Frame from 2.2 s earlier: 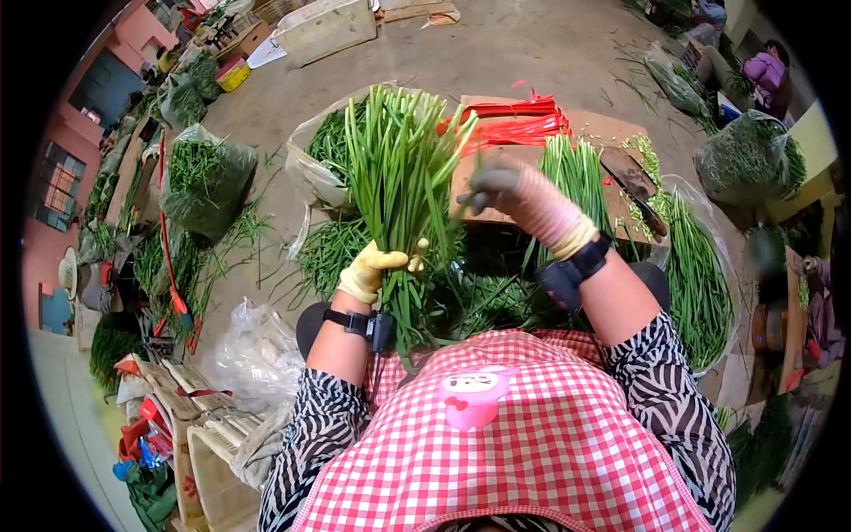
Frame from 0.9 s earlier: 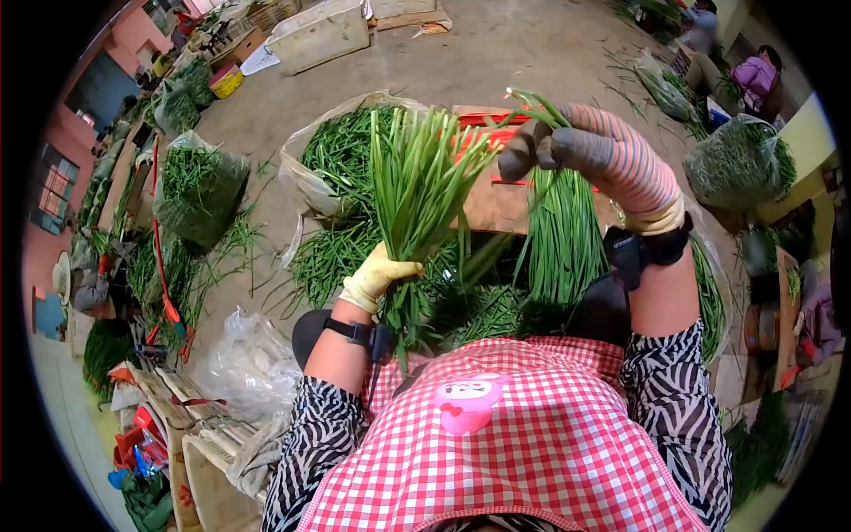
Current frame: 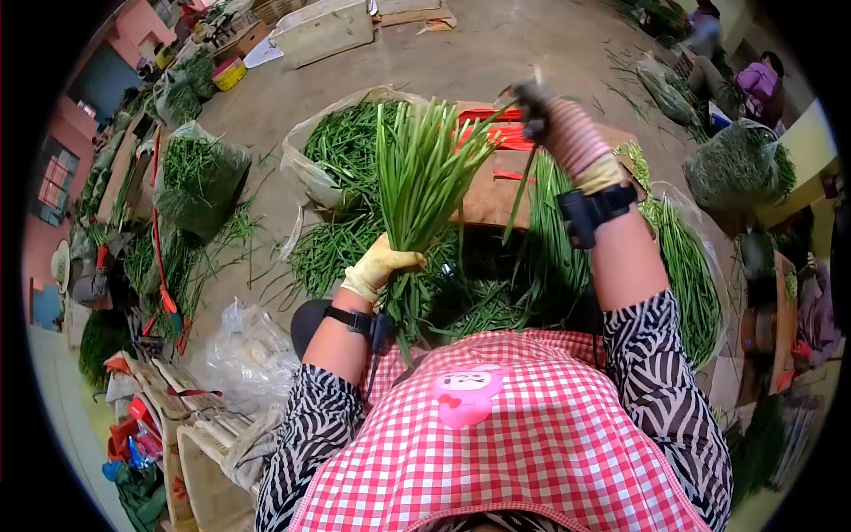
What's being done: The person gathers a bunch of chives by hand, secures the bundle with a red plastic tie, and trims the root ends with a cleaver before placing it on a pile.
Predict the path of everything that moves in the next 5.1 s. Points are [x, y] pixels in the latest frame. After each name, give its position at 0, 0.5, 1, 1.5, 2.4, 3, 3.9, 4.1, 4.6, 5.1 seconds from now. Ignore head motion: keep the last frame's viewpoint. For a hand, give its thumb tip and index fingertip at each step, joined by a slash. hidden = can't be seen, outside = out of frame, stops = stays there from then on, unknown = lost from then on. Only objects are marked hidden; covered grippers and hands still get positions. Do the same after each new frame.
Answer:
bunch of green chives: [414, 215] [419, 214] [418, 215] [411, 213] [411, 212] [415, 215] [447, 175] [470, 189] [440, 208] [425, 209]
left hand: [424, 257]/[433, 232] [431, 256]/[439, 229] [433, 253]/[441, 228] [420, 255]/[434, 224] [415, 258]/[427, 243] [421, 259]/[434, 238] [474, 213]/[440, 172] [466, 238]/[436, 183] [448, 262]/[473, 248] [440, 268]/[459, 244]
right hand: [512, 89]/[509, 100] [467, 132]/[467, 138] [435, 159]/[443, 155] [570, 60]/[549, 71] [485, 92]/[491, 91] [489, 103]/[485, 118] [422, 184]/[426, 169] [456, 180]/[449, 170] [434, 227]/[437, 217] [453, 210]/[449, 194]

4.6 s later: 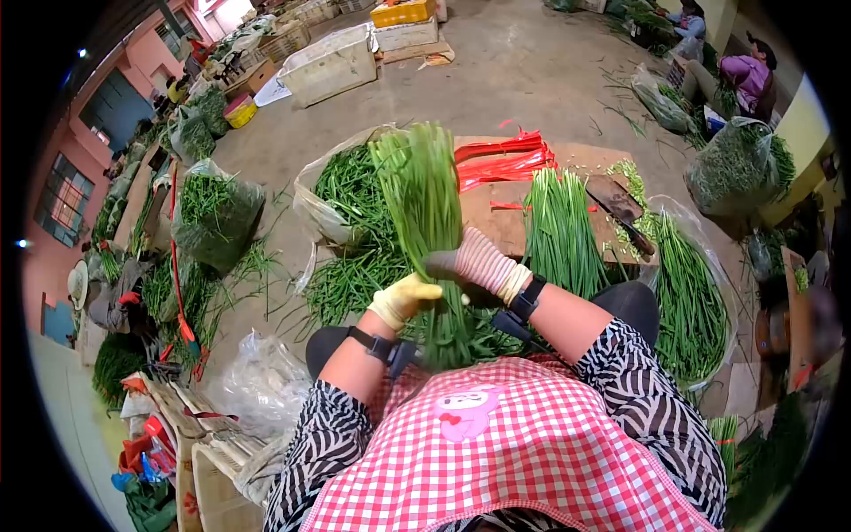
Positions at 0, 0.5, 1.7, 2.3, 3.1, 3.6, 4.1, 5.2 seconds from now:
bunch of green chives: [433, 242] [419, 244] [423, 256] [421, 250] [427, 254] [428, 255] [431, 267] [424, 255]
left hand: [441, 290]/[467, 277] [434, 296]/[452, 274] [436, 296]/[447, 274] [432, 290]/[441, 271] [441, 288]/[449, 271] [440, 289]/[449, 268] [439, 306]/[450, 285] [436, 289]/[446, 270]
right hand: [427, 259]/[432, 250] [446, 243]/[444, 228] [452, 202]/[438, 172] [558, 127]/[550, 118] [473, 187]/[483, 171] [463, 179]/[464, 135] [467, 187]/[457, 172] [493, 234]/[489, 210]

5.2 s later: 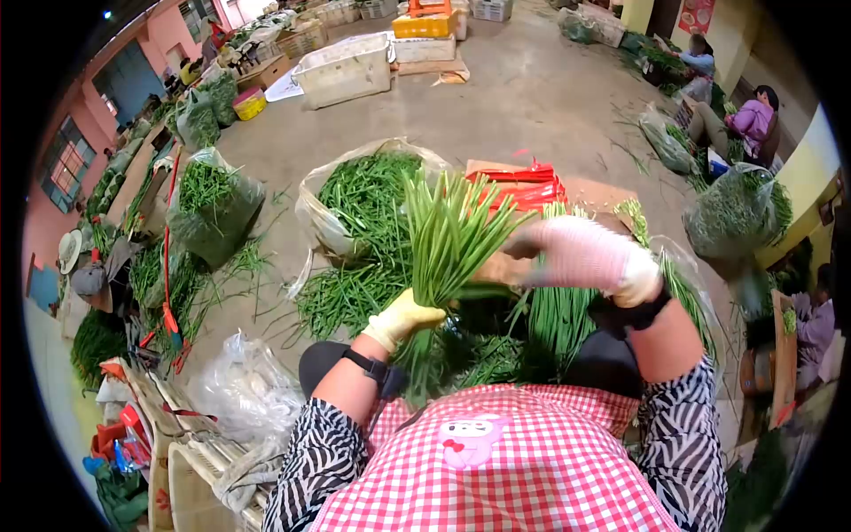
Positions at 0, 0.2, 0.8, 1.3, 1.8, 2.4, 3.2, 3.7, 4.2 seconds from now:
left hand: [446, 315]/[456, 296] [453, 315]/[460, 295] [451, 316]/[458, 303] [448, 309]/[451, 292] [446, 302]/[447, 282] [439, 292]/[440, 272] [453, 307]/[454, 290] [450, 309]/[454, 292] [453, 316]/[462, 289]
right hand: [521, 269]/[516, 243] [467, 228]/[482, 216] [611, 156]/[600, 165] [465, 221]/[472, 211] [532, 157]/[520, 156] [468, 269]/[463, 240] [477, 225]/[479, 195] [471, 227]/[477, 220] [515, 182]/[515, 177]

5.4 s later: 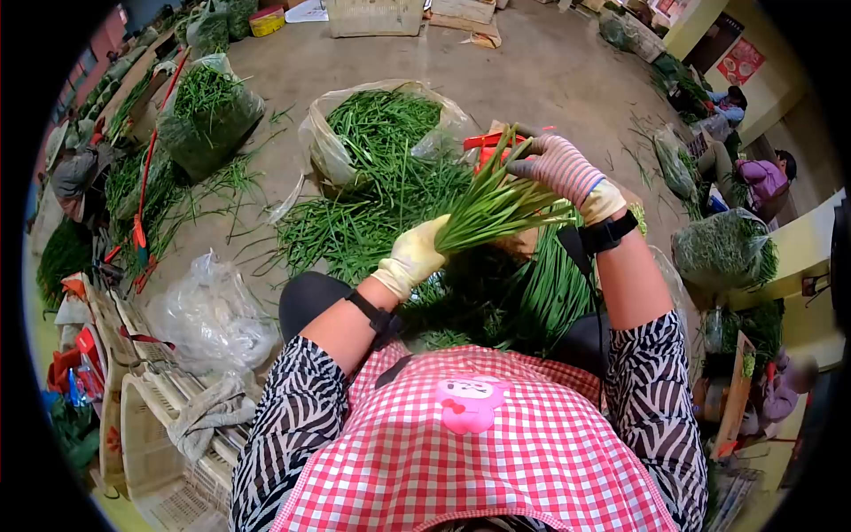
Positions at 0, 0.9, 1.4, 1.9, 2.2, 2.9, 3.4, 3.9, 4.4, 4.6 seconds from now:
bunch of green chives: [465, 229] [449, 194] [476, 201] [547, 215] [573, 225] [522, 208] [538, 256] [532, 302] [542, 303] [530, 308]
left hand: [455, 242]/[459, 220] [461, 227]/[464, 209] [494, 227]/[497, 213] [545, 265]/[530, 198] [506, 187]/[491, 155] [494, 154]/[504, 140] [526, 202]/[543, 170] [542, 224]/[553, 201] [541, 230]/[552, 216] [525, 226]/[538, 219]
right hand: [508, 169]/[505, 158] [551, 223]/[554, 218] [507, 203]/[515, 180] [547, 199]/[530, 190] [571, 224]/[551, 214] [539, 249]/[551, 200] [547, 312]/[565, 256] [541, 245]/[549, 236] [533, 195]/[517, 179] [497, 234]/[483, 211]

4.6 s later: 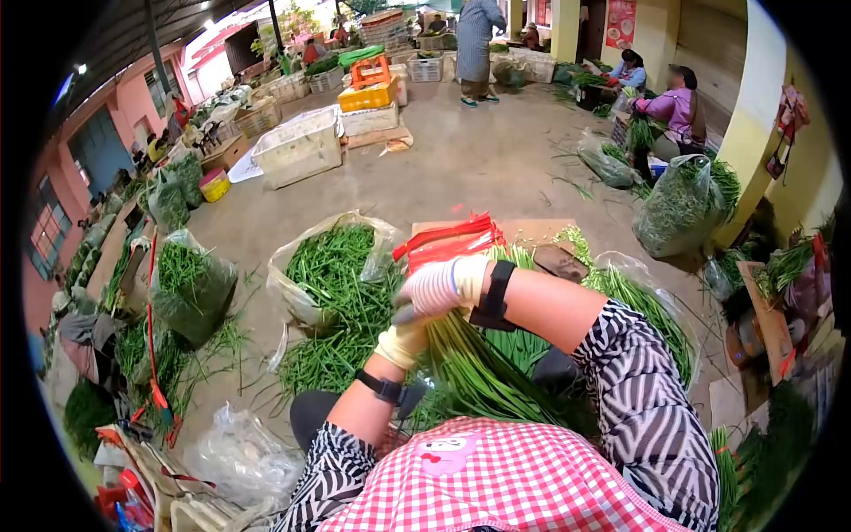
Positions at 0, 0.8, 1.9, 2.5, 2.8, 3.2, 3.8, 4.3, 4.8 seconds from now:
bunch of green chives: [472, 366] [294, 312] [303, 288] [335, 274] [334, 283] [339, 286] [398, 303] [392, 342] [390, 339]
left hand: [437, 305]/[448, 294] [247, 247]/[246, 243] [223, 222]/[228, 224] [268, 209]/[272, 214] [268, 216]/[271, 220] [263, 216]/[265, 217] [378, 228]/[379, 210] [362, 249]/[371, 239] [357, 253]/[363, 247]
right hand: [405, 322]/[396, 309] [470, 276]/[464, 270] [465, 375]/[465, 372] [369, 300]/[371, 287] [383, 288]/[380, 290] [415, 330]/[404, 310] [373, 288]/[372, 260] [391, 308]/[363, 297] [368, 278]/[375, 265]

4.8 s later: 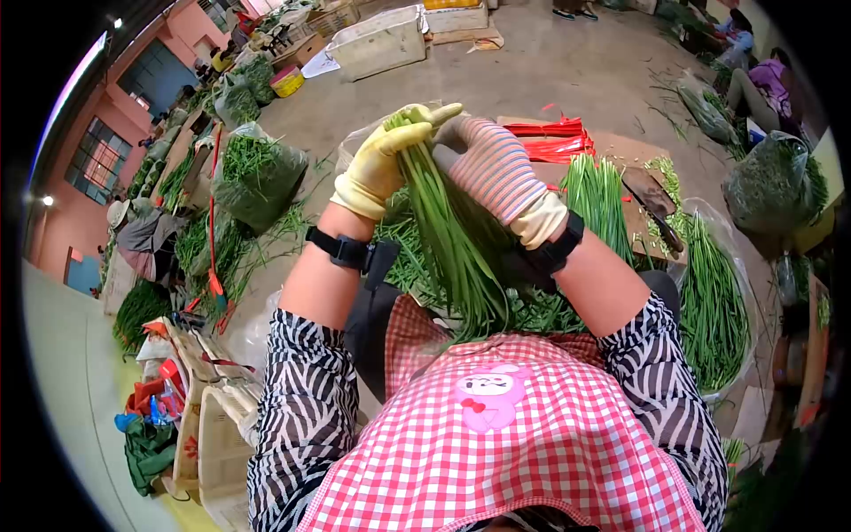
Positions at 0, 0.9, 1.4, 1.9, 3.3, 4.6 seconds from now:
bunch of green chives: [449, 226] [425, 223] [360, 201] [394, 210] [413, 208] [397, 196]
left hand: [422, 123]/[431, 118] [394, 131]/[402, 124] [262, 121]/[269, 114] [318, 115]/[327, 97] [356, 99]/[358, 92] [340, 101]/[347, 92]
right hand: [434, 153]/[444, 141] [501, 119]/[497, 120] [516, 268]/[509, 263] [415, 195]/[403, 183] [455, 174]/[453, 175] [547, 251]/[538, 241]

